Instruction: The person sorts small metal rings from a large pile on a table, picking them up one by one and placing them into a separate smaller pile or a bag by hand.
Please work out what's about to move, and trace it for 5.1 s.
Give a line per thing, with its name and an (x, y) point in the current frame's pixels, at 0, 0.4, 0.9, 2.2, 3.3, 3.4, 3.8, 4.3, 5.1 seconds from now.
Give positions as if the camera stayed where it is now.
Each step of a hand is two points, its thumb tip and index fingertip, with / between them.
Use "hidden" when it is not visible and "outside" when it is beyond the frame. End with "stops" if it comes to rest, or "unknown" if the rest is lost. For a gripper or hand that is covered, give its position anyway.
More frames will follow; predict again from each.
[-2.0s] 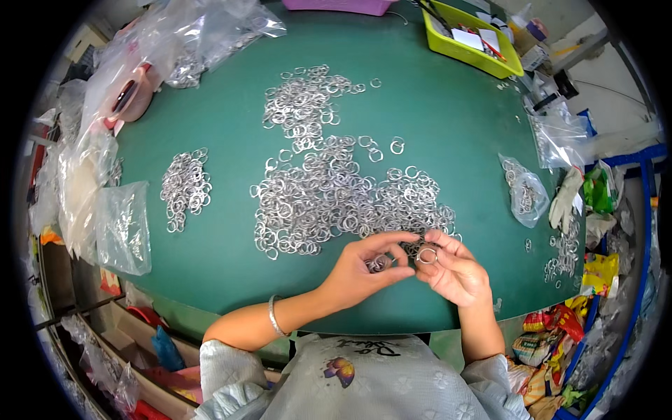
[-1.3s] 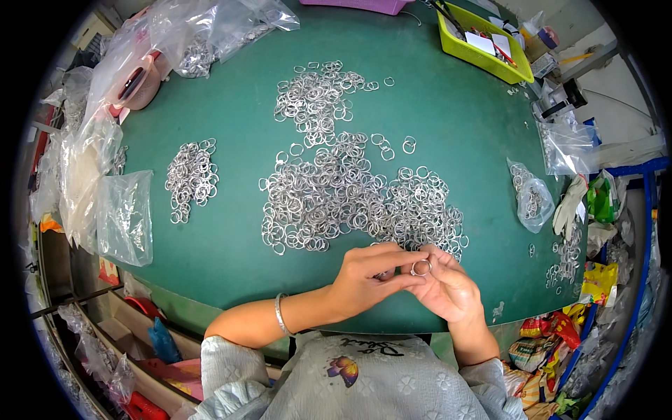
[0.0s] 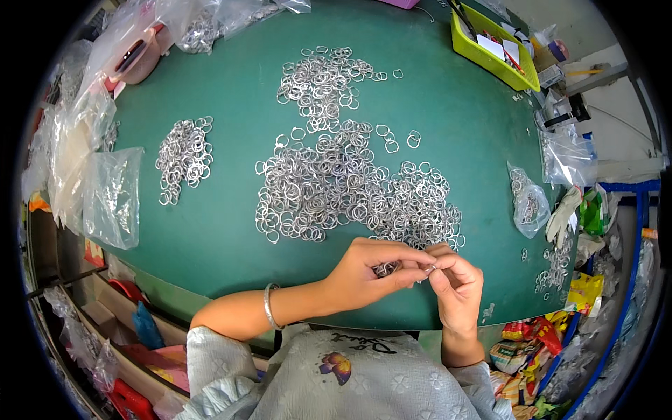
silver metal ring: hidden hidden hidden hidden hidden hidden (449, 250) (420, 262) (423, 270)
left hand: (416, 279)/(431, 259) (421, 283)/(433, 266) (420, 282)/(431, 265) (408, 262)/(420, 258) (407, 262)/(418, 257) (406, 262)/(417, 257) (409, 268)/(418, 251) (417, 273)/(426, 250) (420, 273)/(436, 255)
right hand: (429, 272)/(426, 271) (438, 275)/(433, 274) (438, 273)/(432, 275) (526, 216)/(531, 211) (512, 229)/(517, 224) (479, 243)/(485, 230) (451, 251)/(458, 247) (424, 273)/(429, 264) (428, 276)/(431, 273)

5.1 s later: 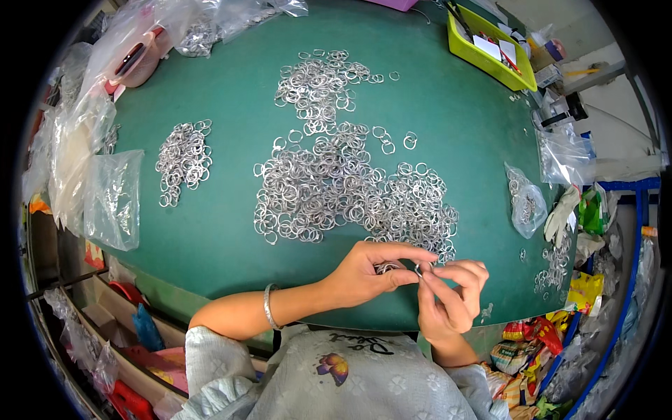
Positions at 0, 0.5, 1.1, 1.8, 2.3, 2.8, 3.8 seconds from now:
bunch of metal rings: (386, 268) (380, 261) (379, 259) (378, 257) (380, 266) (382, 271) (375, 258)
silver metal ring: (420, 270) (398, 244) hidden hidden hidden hidden hidden
silver metal ring: hidden hidden (452, 230) (416, 249) (418, 252) (421, 259) (427, 250)
left hand: (417, 273)/(433, 255) (398, 238)/(411, 254) (401, 242)/(416, 245) (412, 260)/(416, 239) (412, 261)/(418, 241) (413, 264)/(418, 249) (399, 235)/(413, 234)
right hand: (424, 275)/(428, 273) (472, 226)/(473, 216) (461, 230)/(454, 230) (427, 259)/(421, 246) (422, 265)/(424, 249) (421, 268)/(423, 252) (430, 257)/(432, 235)

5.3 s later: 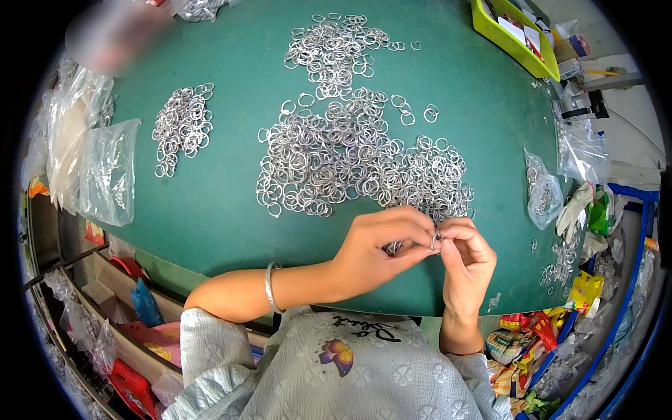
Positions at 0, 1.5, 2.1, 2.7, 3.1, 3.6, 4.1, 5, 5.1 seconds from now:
bunch of metal rings: (393, 248) (398, 236) (400, 236) (402, 245) (403, 245) hidden hidden (391, 228) (391, 228)
silver metal ring: (436, 240) (445, 241) (446, 245) (448, 260) (450, 262) hidden hidden hidden hidden
silver metal ring: hidden hidden hidden hidden hidden hidden (467, 193) (439, 233) (439, 232)
left hand: (428, 251)/(431, 243) (436, 246)/(451, 231) (436, 248)/(447, 235) (435, 269)/(452, 249) (434, 265)/(451, 247) (422, 227)/(435, 224) (418, 228)/(431, 231) (426, 233)/(428, 232) (426, 233)/(427, 232)
right hand: (439, 243)/(440, 236) (440, 245)/(436, 242) (445, 246)/(436, 246) (457, 256)/(444, 258) (458, 255)/(444, 260) (542, 225)/(543, 220) (475, 202)/(481, 192) (443, 230)/(444, 222) (444, 229)/(445, 226)

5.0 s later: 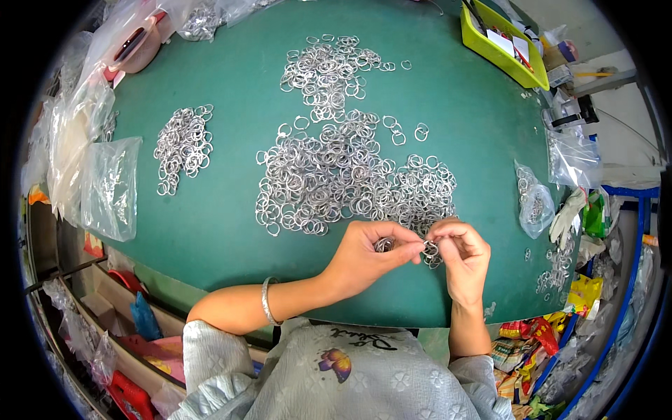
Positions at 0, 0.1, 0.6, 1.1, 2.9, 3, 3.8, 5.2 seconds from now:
bunch of metal rings: (384, 245) (384, 245) (384, 247) (385, 248) (443, 323) (445, 322) hidden (435, 303)
silver metal ring: (430, 248) (430, 247) (429, 247) (431, 247) (487, 338) (488, 339) hidden hidden
left hand: (417, 249)/(420, 247) (417, 248)/(418, 247) (419, 254)/(420, 249) (419, 255)/(423, 248) (472, 343)/(486, 325) (473, 345)/(488, 324) (420, 252)/(427, 251) (468, 280)/(479, 293)
right hand: (434, 245)/(435, 237) (435, 244)/(436, 241) (436, 246)/(430, 245) (436, 246)/(431, 246) (503, 334)/(492, 338) (504, 336)/(494, 340) (527, 231)/(529, 225) (478, 289)/(483, 277)

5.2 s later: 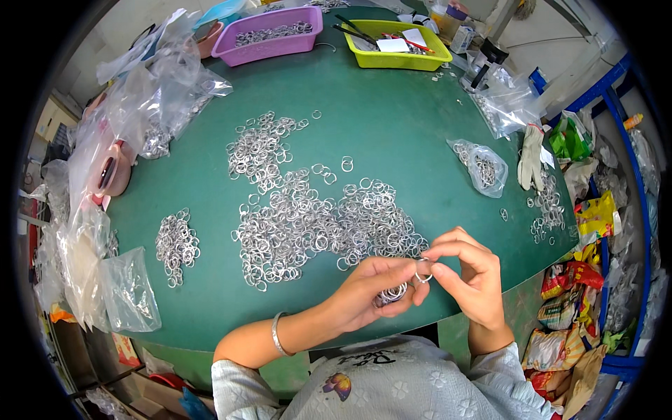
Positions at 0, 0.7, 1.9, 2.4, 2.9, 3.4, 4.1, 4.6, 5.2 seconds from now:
bunch of metal rings: (392, 294) (387, 312) (384, 292) (383, 296) (381, 292) hidden hidden hidden hidden
silver metal ring: (423, 271) (426, 284) (424, 276) (426, 276) (426, 274) (340, 95) hidden hidden hidden
left hand: (409, 264)/(435, 271) (407, 277)/(438, 275) (421, 290)/(430, 260) (420, 296)/(422, 259) (421, 292)/(423, 258) (356, 214)/(362, 206) (355, 209)/(364, 207) (288, 228)/(294, 223) (276, 238)/(277, 233)
right hand: (432, 268)/(429, 255) (434, 276)/(424, 268) (438, 279)/(435, 266) (439, 272)/(427, 279) (441, 267)/(426, 276) (351, 99)/(345, 107) (326, 107)/(323, 102) (289, 84)/(290, 82) (276, 81)/(272, 73)

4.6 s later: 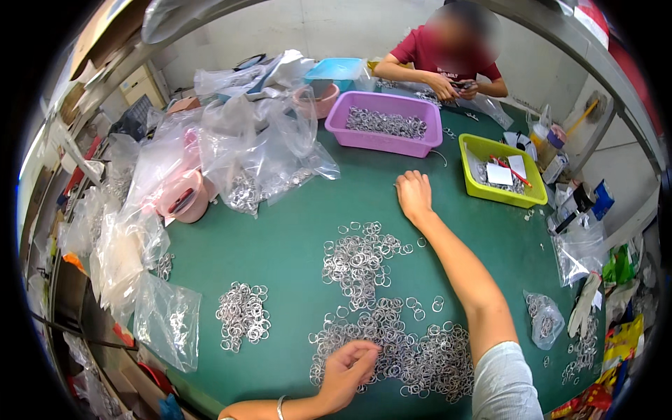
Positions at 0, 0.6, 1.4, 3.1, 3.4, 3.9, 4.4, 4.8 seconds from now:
silver metal ring: hidden hidden hidden hidden hidden (423, 299) (455, 367) (450, 379)
left hand: (373, 353)/(379, 350) (354, 353)/(357, 349) (349, 357)/(350, 355) (348, 359)/(349, 357) (366, 356)/(367, 351) (404, 368)/(410, 362) (440, 371)/(446, 353) (439, 383)/(445, 372)
right hand: (396, 188)/(397, 186) (388, 185)/(385, 174) (432, 169)/(444, 164) (419, 193)/(425, 178) (400, 288)/(395, 269) (427, 314)/(424, 304) (468, 365)/(459, 352) (463, 380)/(455, 369)

